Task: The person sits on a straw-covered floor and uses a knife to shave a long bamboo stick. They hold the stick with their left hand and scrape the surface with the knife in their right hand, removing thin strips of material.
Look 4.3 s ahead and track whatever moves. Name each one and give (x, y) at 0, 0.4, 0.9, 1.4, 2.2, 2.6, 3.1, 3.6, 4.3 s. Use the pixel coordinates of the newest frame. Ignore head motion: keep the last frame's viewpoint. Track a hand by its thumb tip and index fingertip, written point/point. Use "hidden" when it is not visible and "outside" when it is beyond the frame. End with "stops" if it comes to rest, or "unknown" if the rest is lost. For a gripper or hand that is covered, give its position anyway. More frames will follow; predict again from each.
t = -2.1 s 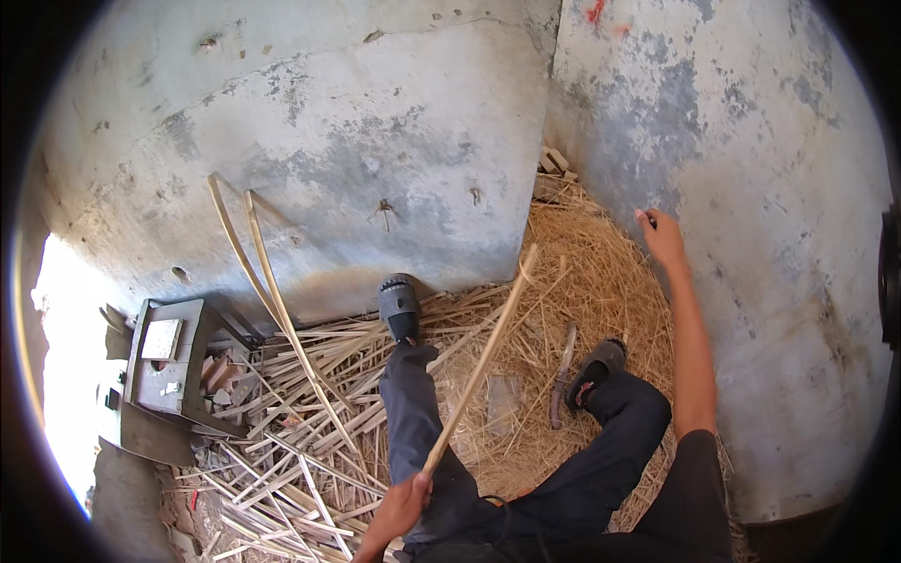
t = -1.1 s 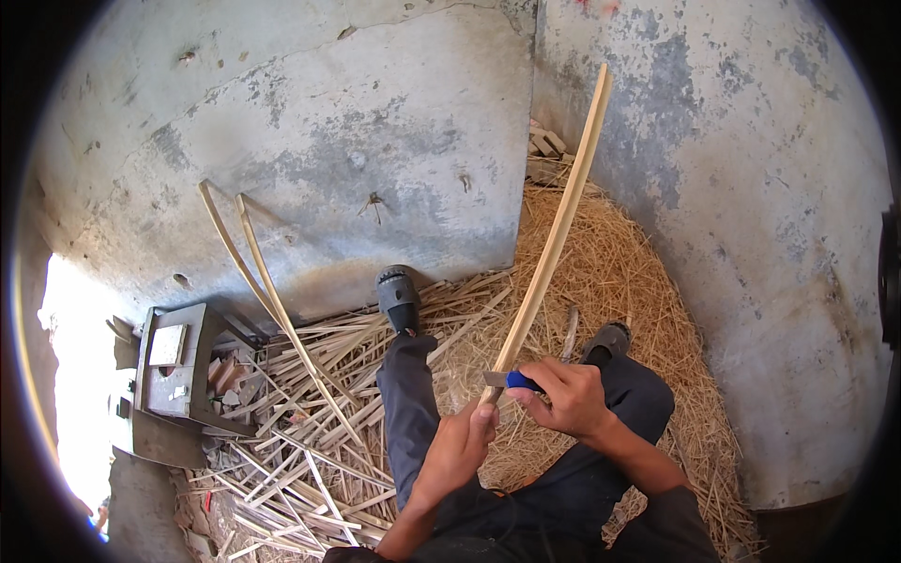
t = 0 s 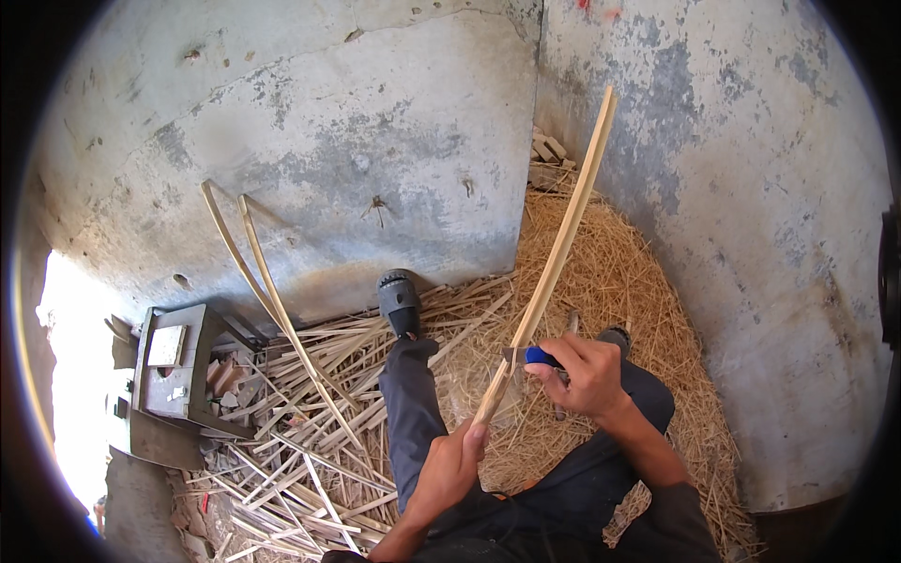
long split bamboo stick: (556, 260) (542, 283) (510, 289) (502, 314) (489, 374) (457, 328) (566, 285) (579, 282) (587, 247)
blue-handled knife: (535, 356) (552, 312) (535, 281) (559, 190) (651, 183) (607, 250) (596, 293) (600, 296) (594, 291)
left hand: (475, 423)/(483, 442) (464, 438)/(471, 456) (445, 447)/(453, 463) (436, 463)/(446, 479) (412, 495)/(423, 516) (414, 417)/(439, 444) (481, 389)/(506, 427) (508, 370)/(533, 399) (499, 399)/(508, 415)
right hand: (527, 366)/(543, 348) (541, 323)/(556, 307) (525, 292)/(538, 277) (550, 194)/(558, 189) (636, 171)/(642, 178) (594, 248)/(596, 244) (565, 304)/(559, 289) (567, 308)/(562, 300) (587, 303)/(581, 293)

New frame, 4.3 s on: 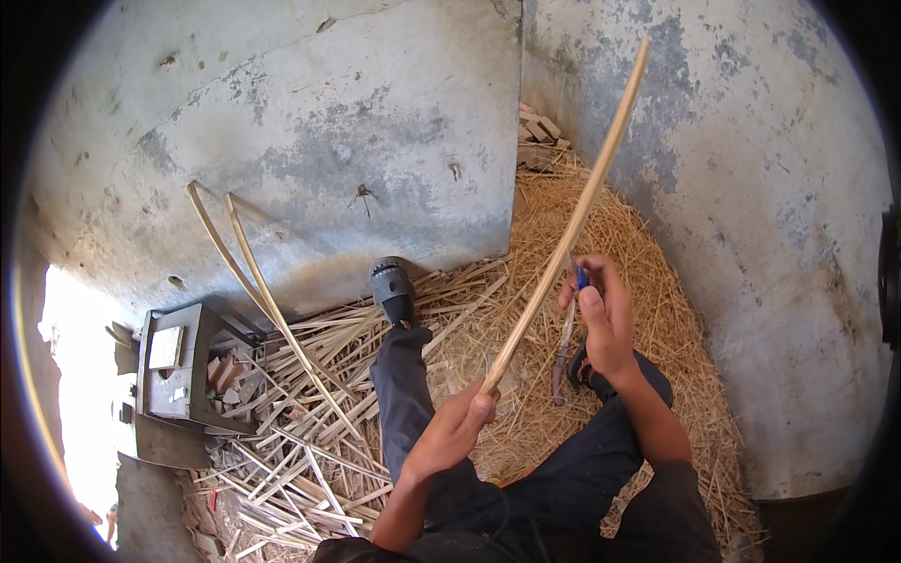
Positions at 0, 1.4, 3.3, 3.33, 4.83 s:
long split bamboo stick: (574, 229) (537, 209) (491, 318) (490, 312) (502, 226)
blue-handled knife: (580, 277) (517, 344) (611, 280) (605, 287) (504, 344)
left hand: (484, 392)/(496, 407) (482, 383)/(479, 382) (432, 438)/(454, 464) (431, 433)/(455, 459) (473, 376)/(450, 378)
right hand: (572, 291)/(567, 280) (507, 358)/(523, 335) (608, 294)/(622, 286) (605, 303)/(620, 294) (498, 358)/(506, 332)

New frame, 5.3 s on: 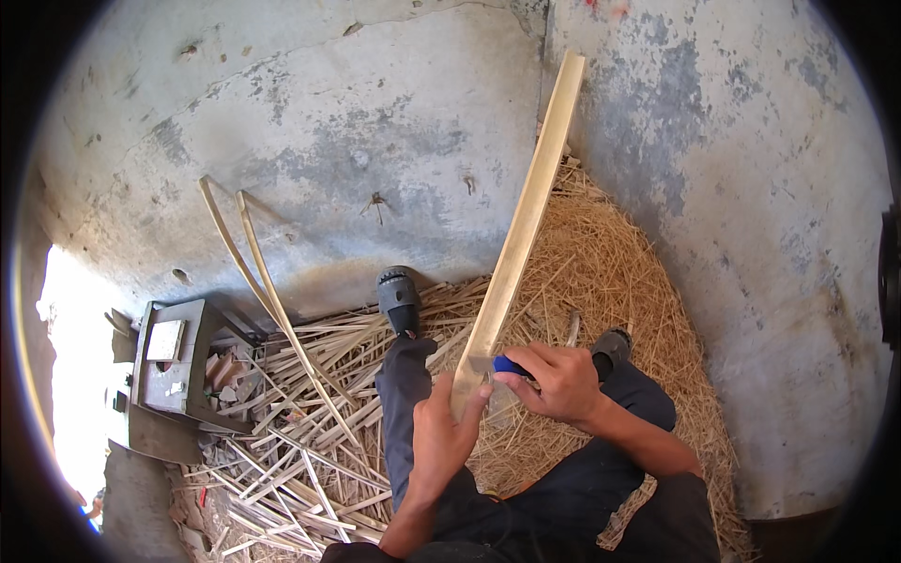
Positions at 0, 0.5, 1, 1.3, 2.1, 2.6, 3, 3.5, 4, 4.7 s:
long split bamboo stick: (521, 239) (519, 250) (528, 259) (525, 298) (467, 334) (509, 253) (530, 240) (519, 235) (516, 230) (538, 262)
blue-handled knife: (505, 365) (511, 348) (541, 317) (579, 265) (621, 233) (511, 367) (500, 386) (485, 402) (488, 394) (571, 302)
left hand: (487, 389)/(467, 391) (476, 392)/(463, 399) (480, 406)/(460, 410) (472, 436)/(454, 440) (420, 460)/(411, 455) (469, 405)/(470, 403) (477, 403)/(484, 404) (498, 403)/(488, 386) (494, 396)/(482, 393) (495, 416)/(479, 418)
right hand: (498, 379)/(508, 356) (507, 360)/(517, 338) (529, 328)/(543, 309) (569, 270)/(581, 254) (609, 227)/(617, 234) (505, 383)/(512, 359) (495, 400)/(502, 380) (486, 411)/(494, 391) (489, 405)/(497, 386) (561, 315)/(574, 305)

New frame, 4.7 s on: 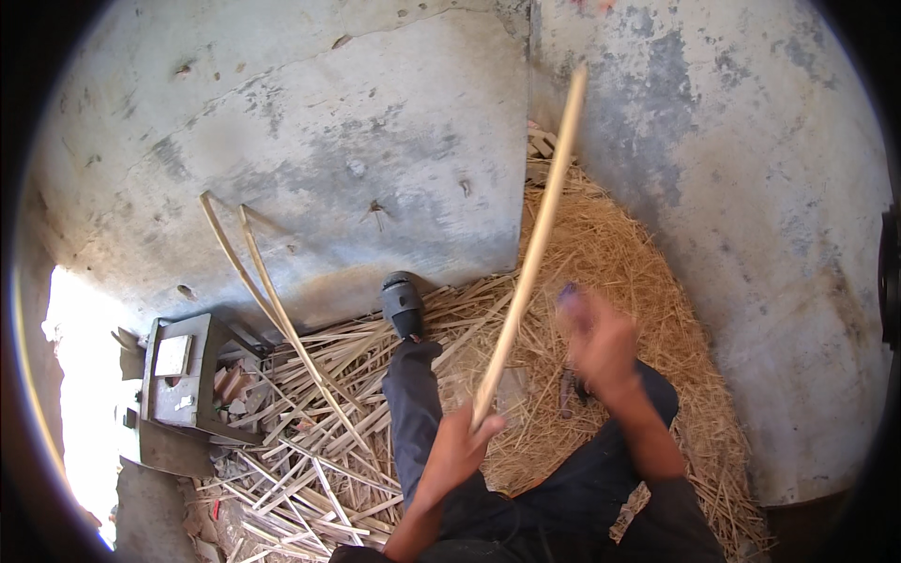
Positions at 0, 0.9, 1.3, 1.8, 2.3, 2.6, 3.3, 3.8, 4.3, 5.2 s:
long split bamboo stick: (535, 259) (573, 263) (573, 260) (564, 241) (565, 241) (568, 248) (553, 281) (541, 327) (503, 351) (554, 247)
blue-handled knife: (569, 296) (562, 335) (556, 370) (522, 391) (528, 385) (558, 352) (575, 316) (614, 232) (659, 202) (513, 393)
left hand: (500, 412)/(485, 416) (511, 420)/(499, 396) (510, 415)/(505, 410) (503, 404)/(506, 404) (502, 398)/(504, 407) (504, 404)/(496, 417) (490, 430)/(480, 442) (470, 464)/(457, 478) (448, 478)/(437, 488) (501, 402)/(487, 410)
right hand: (560, 309)/(573, 299) (524, 354)/(517, 340) (535, 380)/(548, 361) (513, 403)/(525, 379) (520, 395)/(530, 370) (547, 361)/(560, 340) (566, 325)/(576, 308) (602, 230)/(611, 222) (642, 186)/(646, 193) (510, 406)/(519, 384)

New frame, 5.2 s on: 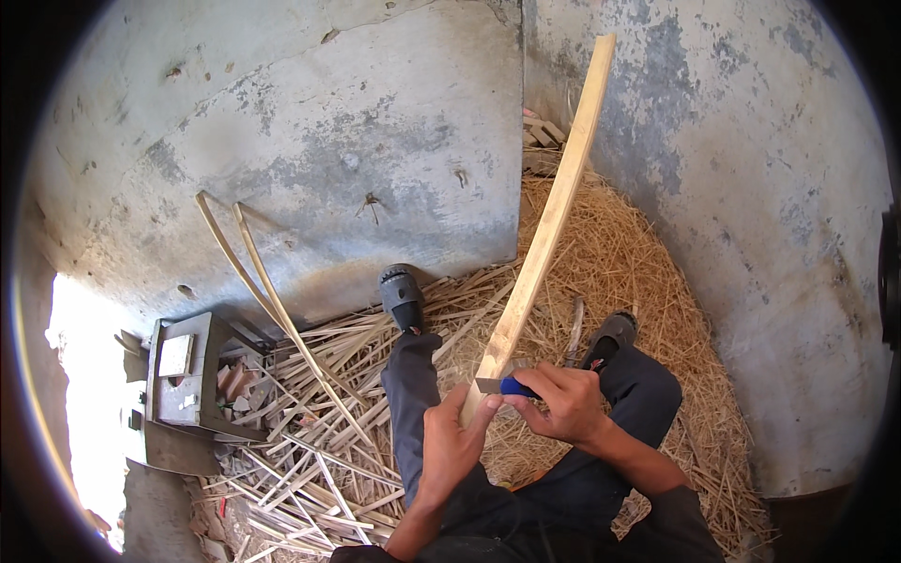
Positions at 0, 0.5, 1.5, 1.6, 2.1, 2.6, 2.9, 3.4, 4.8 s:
long split bamboo stick: (549, 236) (550, 237) (544, 230) (543, 225) (558, 295) (550, 230) (563, 228) (561, 227) (547, 315)
blue-handled knife: (510, 386) (510, 385) (517, 367) (516, 363) (685, 247) (523, 392) (502, 406) (508, 394) (615, 244)
left hand: (498, 395)/(484, 402) (495, 397)/(485, 405) (487, 404)/(477, 415) (487, 403)/(475, 415) (480, 449)/(464, 455) (482, 414)/(474, 424) (493, 414)/(494, 414) (491, 403)/(495, 407) (464, 466)/(455, 480)
right hand: (506, 399)/(516, 376) (506, 398)/(519, 376) (514, 378)/(529, 356) (512, 375)/(528, 353) (677, 234)/(674, 238) (512, 406)/(525, 383) (497, 416)/(509, 394) (502, 404)/(516, 384) (602, 243)/(610, 238)

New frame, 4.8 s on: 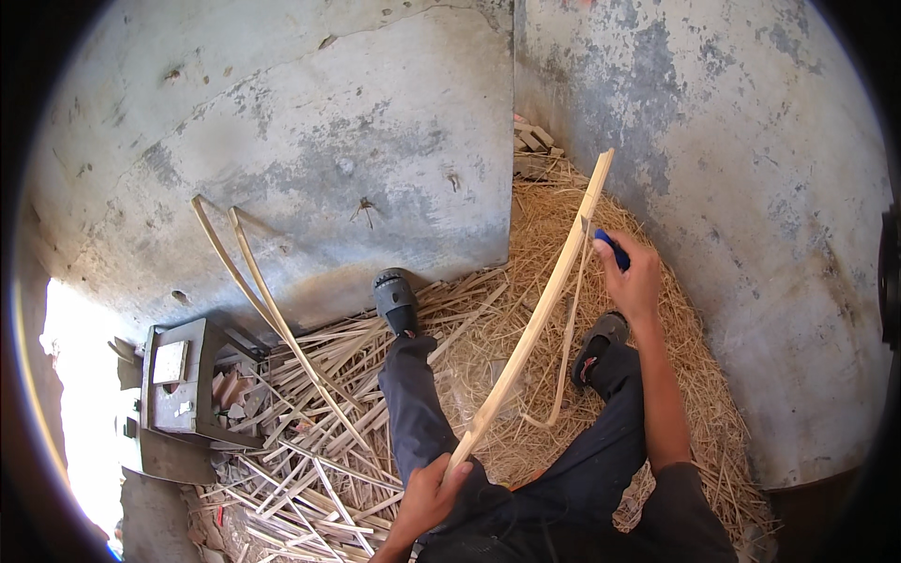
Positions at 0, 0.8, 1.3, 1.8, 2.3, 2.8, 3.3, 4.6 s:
long split bamboo stick: (542, 312) (493, 359) (512, 259) (533, 230) (534, 236) (529, 240) (521, 242) (536, 236)
blue-handled knife: (607, 242) (648, 220) (574, 293) (507, 380) (511, 375) (511, 370) (505, 369) (504, 383)
left hand: (465, 463)/(456, 478) (443, 479)/(429, 487) (466, 408)/(457, 416) (489, 397)/(475, 405) (489, 393)/(472, 409) (483, 403)/(475, 408) (475, 415)/(467, 416) (494, 406)/(466, 417)
right hand: (594, 241)/(601, 237) (641, 218)/(652, 224) (562, 298)/(568, 290) (502, 395)/(511, 369) (504, 388)/(515, 365) (505, 382)/(518, 361) (503, 380)/(514, 357) (497, 395)/(508, 371)

